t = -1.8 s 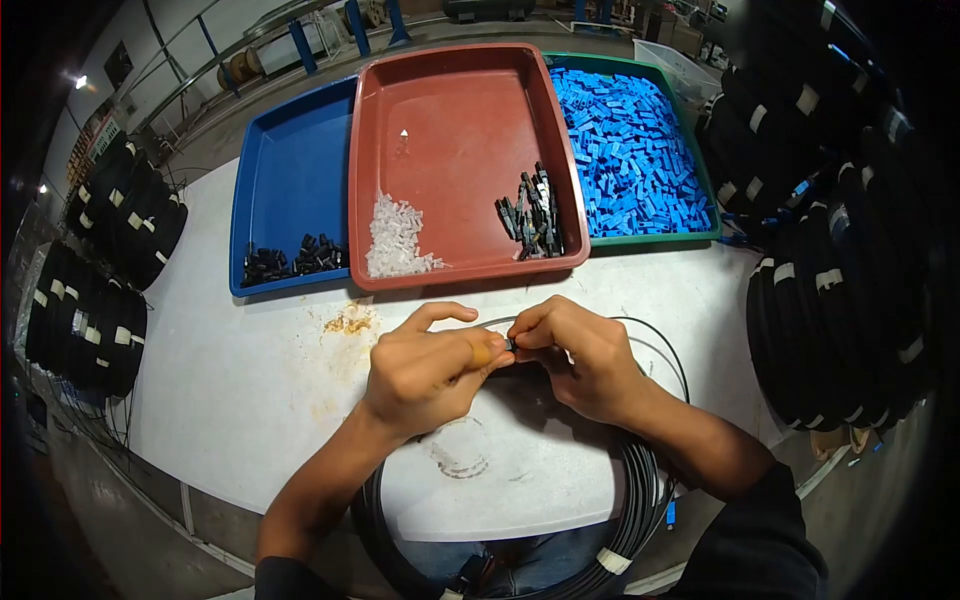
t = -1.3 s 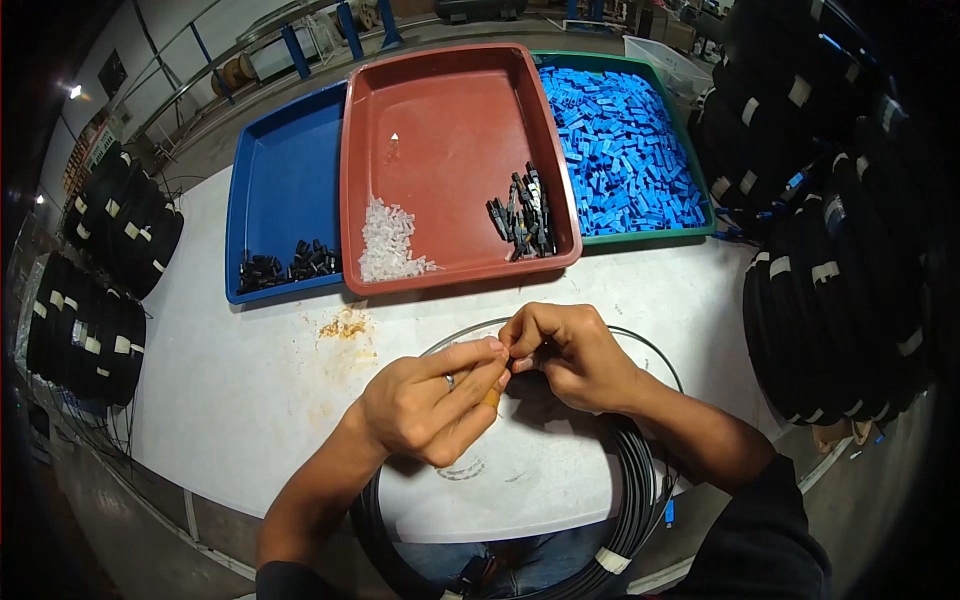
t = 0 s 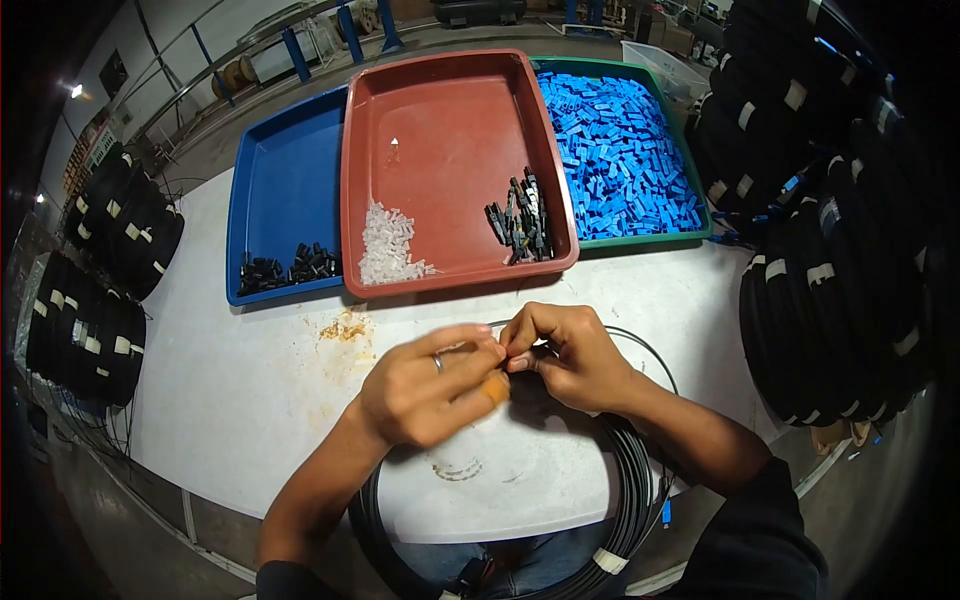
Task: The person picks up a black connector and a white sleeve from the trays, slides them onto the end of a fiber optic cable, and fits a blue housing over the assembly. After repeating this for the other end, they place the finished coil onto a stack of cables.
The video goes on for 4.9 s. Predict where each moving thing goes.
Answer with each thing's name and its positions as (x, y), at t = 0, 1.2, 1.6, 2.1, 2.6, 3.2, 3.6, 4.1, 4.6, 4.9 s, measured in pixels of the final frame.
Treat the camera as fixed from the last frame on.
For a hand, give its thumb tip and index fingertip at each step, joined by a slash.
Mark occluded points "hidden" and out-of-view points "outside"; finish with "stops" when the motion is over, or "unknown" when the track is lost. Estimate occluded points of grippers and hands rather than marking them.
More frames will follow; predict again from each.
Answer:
black cable coil with blue connectors: (504, 486) (505, 485) (504, 484) (503, 484) (495, 489) (490, 499) (478, 514) outside (491, 552) (503, 522)
blue connector housing: hidden (493, 345) (493, 346) (491, 352) (462, 361) (456, 357) (440, 352) hidden hidden hidden
left hand: (486, 383)/(496, 378) (498, 360)/(484, 358) (495, 361)/(484, 353) (495, 366)/(493, 353) (362, 276)/(376, 249) (315, 569)/(317, 545) outside/(342, 543) outside outside outside
right hand: (515, 360)/(521, 355) (521, 347)/(515, 333) (525, 345)/(513, 321) (517, 350)/(523, 311) (499, 366)/(504, 335) (489, 405)/(490, 340) (485, 391)/(454, 341) (380, 432)/(278, 294) (668, 435)/(612, 401) (670, 433)/(626, 365)

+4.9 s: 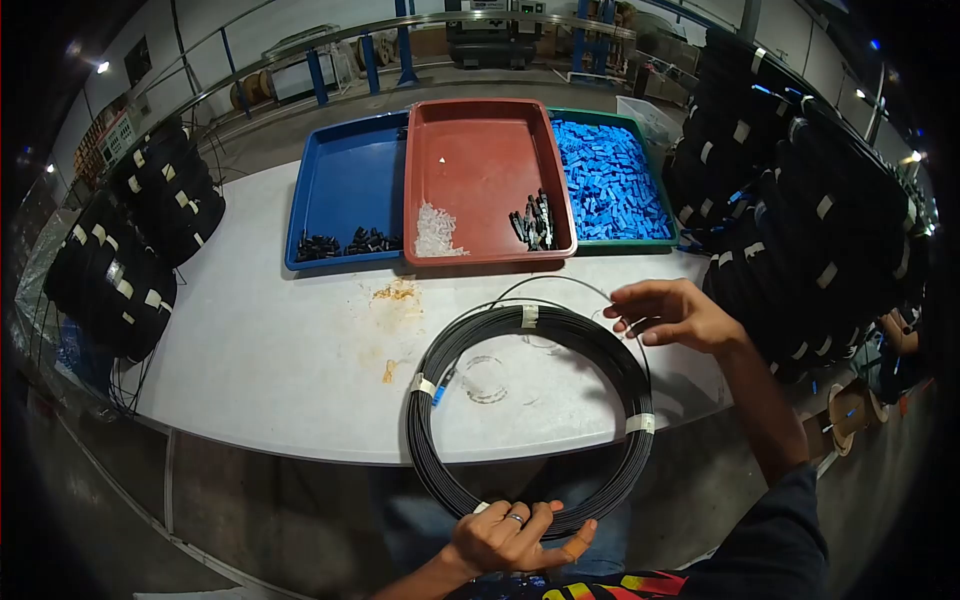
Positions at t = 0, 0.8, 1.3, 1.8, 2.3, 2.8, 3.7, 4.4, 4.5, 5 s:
black cable coil with blue connectors: (530, 420) (527, 395) (529, 402) (532, 412) (532, 408) (539, 401) hidden (879, 173) (878, 172) (889, 147)
left hand: (560, 507)/(602, 517) (564, 499)/(603, 491) (590, 525)/(583, 474) (467, 370)/(451, 326) (456, 393)/(444, 343) (465, 416)/(422, 342) outside (823, 108)/(806, 77) (824, 106)/(806, 76) (831, 75)/(806, 49)
right hand: (648, 348)/(612, 299) (673, 213)/(667, 219) (545, 260)/(550, 261) (559, 285)/(559, 275) (599, 294)/(592, 291) (608, 412)/(644, 366) unknown

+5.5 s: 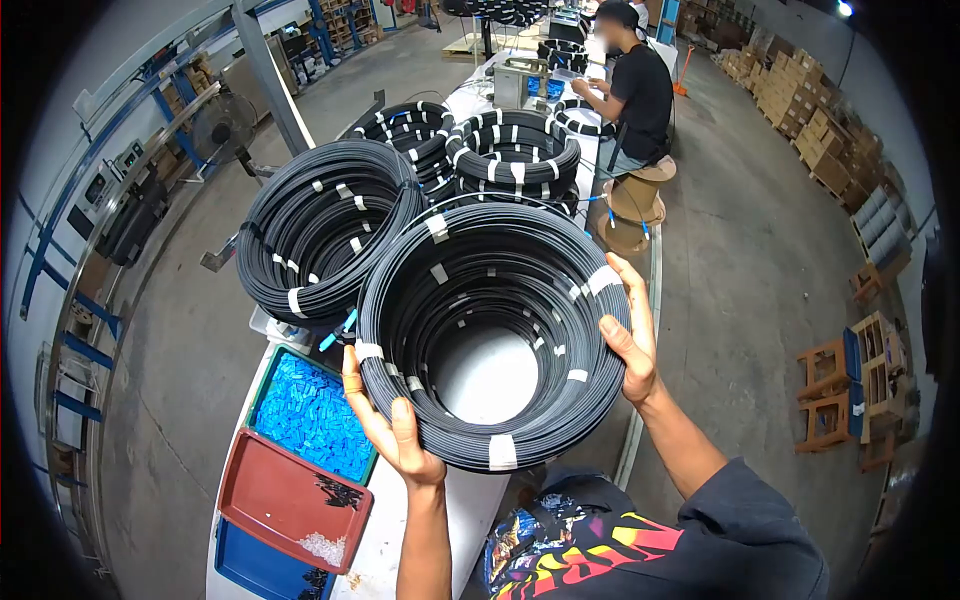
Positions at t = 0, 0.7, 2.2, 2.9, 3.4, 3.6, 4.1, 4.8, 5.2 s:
black cable coil with blue connectors: (492, 336) (491, 338) (441, 403) stops
left hand: (400, 402)/(350, 351) (378, 399)/(353, 351) (391, 580)/(390, 560) outside outside unknown
right hand: (601, 327)/(614, 255) (645, 314)/(622, 255) (525, 478)/(525, 481) outside outside outside unknown

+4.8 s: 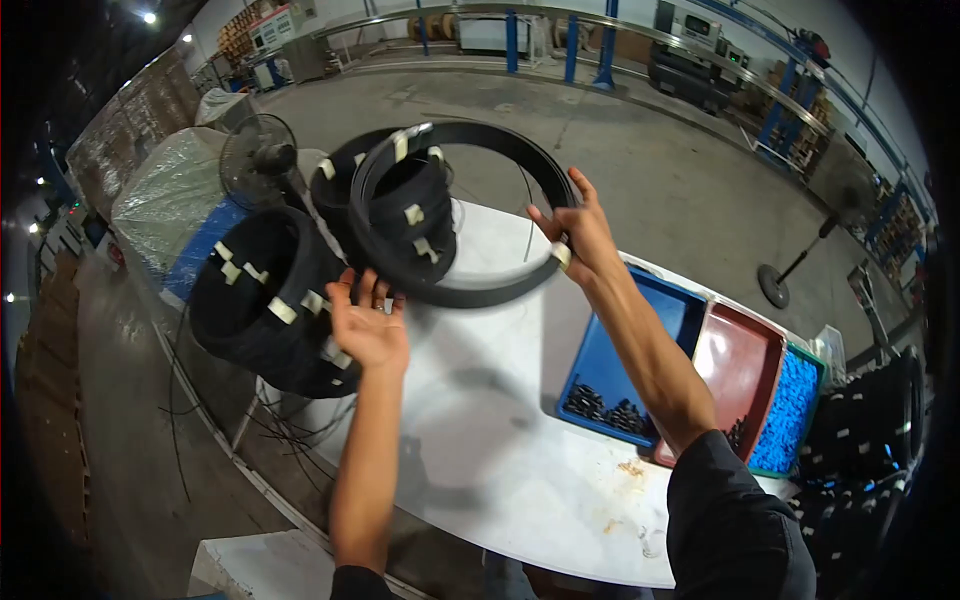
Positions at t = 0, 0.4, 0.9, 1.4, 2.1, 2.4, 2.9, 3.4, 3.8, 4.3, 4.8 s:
black cable coil with bare ends: (463, 214) (561, 512) (613, 547) (623, 548) (630, 554) (639, 558) (650, 561) (648, 559) (638, 556) stops
left hand: (323, 288)/(348, 269) (519, 540)/(472, 501) (574, 573)/(575, 550) (600, 547)/(600, 527) (622, 509)/(626, 501) (625, 514)/(630, 509) (646, 521)/(657, 512) (631, 499)/(634, 494) (643, 491)/(646, 486) (625, 505)/(626, 493) (624, 535)/(643, 506)
right hand: (548, 226)/(573, 176) (637, 498)/(628, 439) (675, 548)/(685, 505) (679, 528)/(690, 500) (712, 452)/(716, 444) (767, 442)/(778, 432) (799, 468)/(810, 461) (787, 465)/(799, 456) (751, 466)/(761, 457) (670, 471)/(671, 457) (659, 454)/(658, 449)

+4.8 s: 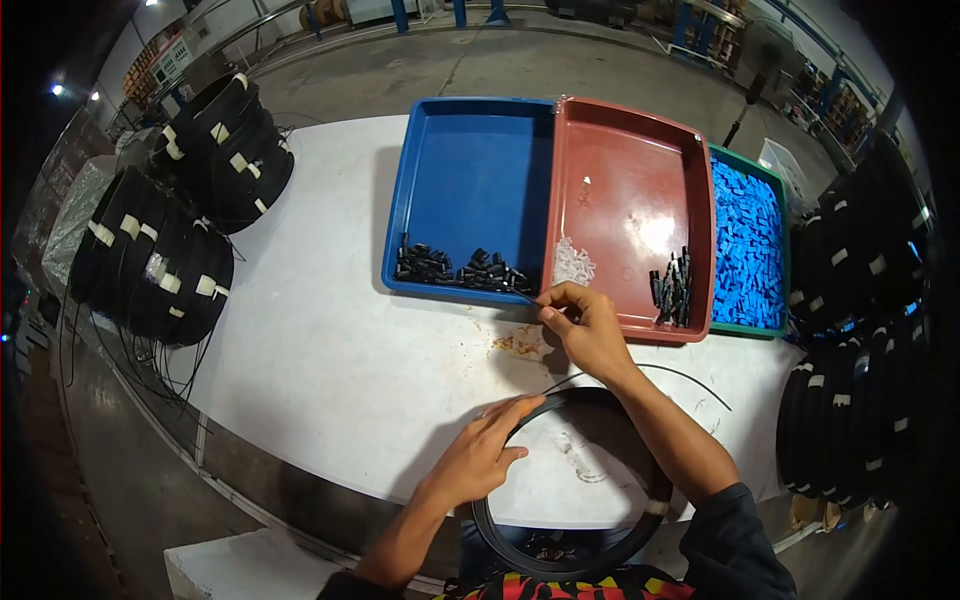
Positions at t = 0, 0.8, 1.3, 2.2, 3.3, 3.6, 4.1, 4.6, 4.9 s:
black cable coil with bare ends: (570, 483) (567, 467) (566, 459) (570, 456) (569, 456) (568, 455) (569, 455) (572, 462) (583, 478)
left hand: (526, 451)/(539, 397) (450, 307)/(451, 293) (421, 250)/(432, 231) (409, 243)/(422, 229) (416, 247)/(424, 240) (428, 246)/(436, 239) (428, 260)/(423, 247) (430, 253)/(431, 225) (517, 277)/(500, 249)
right hand: (543, 309)/(540, 303) (583, 336)/(588, 336) (576, 355)/(573, 346) (574, 355)/(571, 346) (573, 354)/(570, 346) (571, 352)/(572, 346) (571, 351)/(571, 346) (574, 350)/(572, 343) (621, 344)/(621, 339)

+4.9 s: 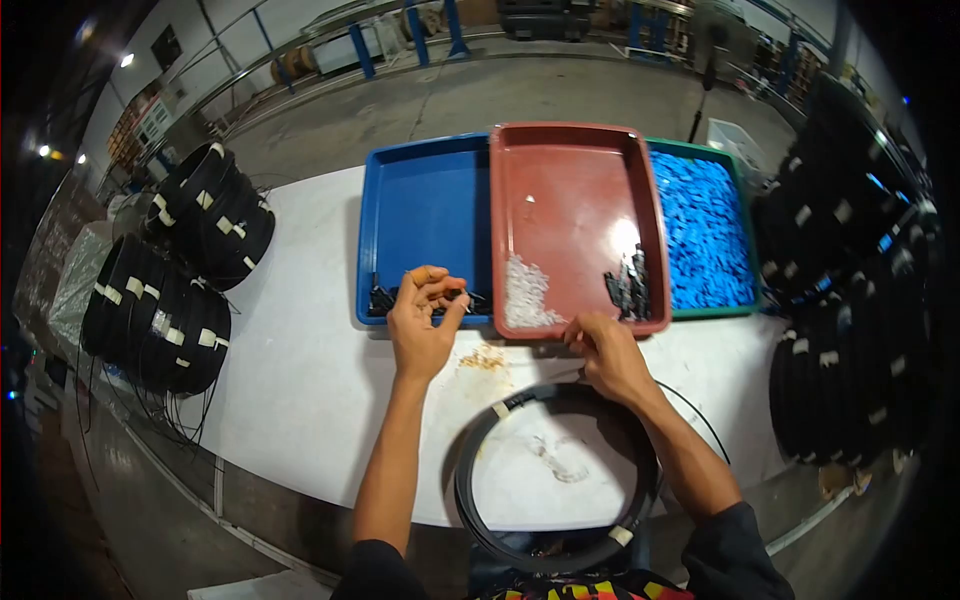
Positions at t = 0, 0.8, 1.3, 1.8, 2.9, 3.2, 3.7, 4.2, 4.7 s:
black cable coil with bare ends: (557, 477) (591, 482) (589, 483) (585, 474) (578, 462) (581, 467) (581, 464) (582, 459) (589, 481)
small black connector piece: (454, 294) (589, 352) (590, 358) hidden hidden hidden hidden hidden hidden
small black connector piece: hidden hidden hidden hidden hidden hidden hidden (391, 281) (565, 302)
left hand: (464, 298)/(445, 275) (584, 361)/(585, 341) (586, 367)/(591, 348) (428, 320)/(435, 311) (383, 291)/(387, 284) (385, 280)/(392, 271) (383, 298)/(391, 286) (387, 289)/(389, 278) (569, 306)/(565, 290)
right hand: (576, 345)/(574, 340) (617, 354)/(621, 352) (620, 357)/(624, 357) (612, 356)/(615, 361) (612, 358)/(622, 359) (616, 359)/(621, 360) stops

